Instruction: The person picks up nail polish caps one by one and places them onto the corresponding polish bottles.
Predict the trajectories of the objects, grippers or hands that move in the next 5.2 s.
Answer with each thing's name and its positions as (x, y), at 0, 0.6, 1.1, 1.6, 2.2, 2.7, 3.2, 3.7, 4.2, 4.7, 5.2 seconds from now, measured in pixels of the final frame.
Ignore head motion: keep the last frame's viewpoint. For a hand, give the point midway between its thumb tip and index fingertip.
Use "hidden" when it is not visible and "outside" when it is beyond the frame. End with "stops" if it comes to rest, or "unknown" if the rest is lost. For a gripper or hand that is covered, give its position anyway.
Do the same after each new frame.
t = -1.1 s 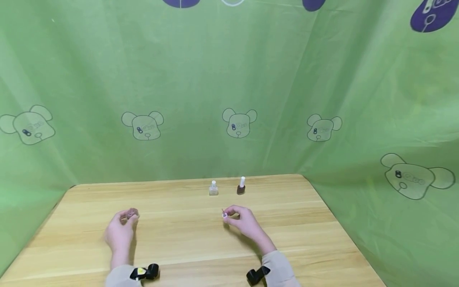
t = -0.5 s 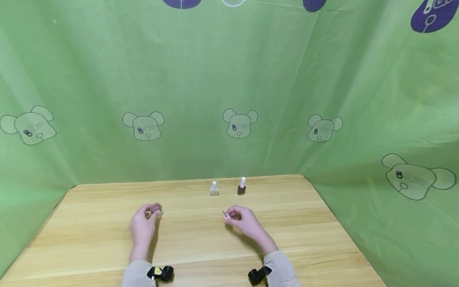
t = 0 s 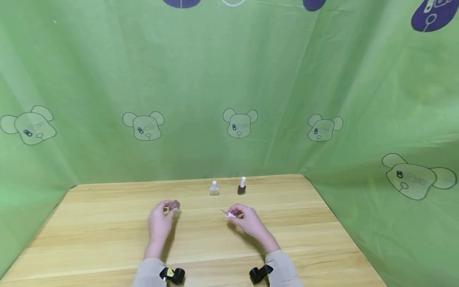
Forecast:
mauve nail polish bottle: (174, 206) (193, 207) (203, 210) (212, 213) (214, 215) (217, 215) (219, 216) (219, 217) (220, 216) stops
left hand: (187, 204) (206, 205) (218, 208) (226, 212) (228, 213) (231, 214) (232, 214) (233, 215) (234, 215) stops
right hand: (239, 216) (243, 211) (243, 209) (241, 210) (239, 211) (238, 212) (237, 214) (235, 215) (237, 208) stops

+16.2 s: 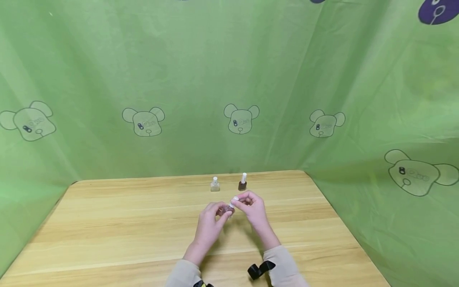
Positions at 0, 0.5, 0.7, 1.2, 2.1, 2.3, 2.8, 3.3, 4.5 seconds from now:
mauve nail polish bottle: (229, 210) (229, 209) (230, 210) (229, 209) (227, 208) (227, 209) (227, 209) (211, 201) (188, 188)
white nail polish cap with brush: (235, 202) (233, 201) (233, 202) (234, 202) (231, 201) (231, 201) (232, 202) (213, 193) (187, 181)
left hand: (241, 208) (241, 207) (241, 207) (241, 208) (239, 207) (239, 208) (238, 208) (223, 200) (198, 186)
right hand: (245, 198) (243, 195) (243, 198) (244, 199) (242, 199) (242, 200) (242, 199) (256, 190) (291, 185)

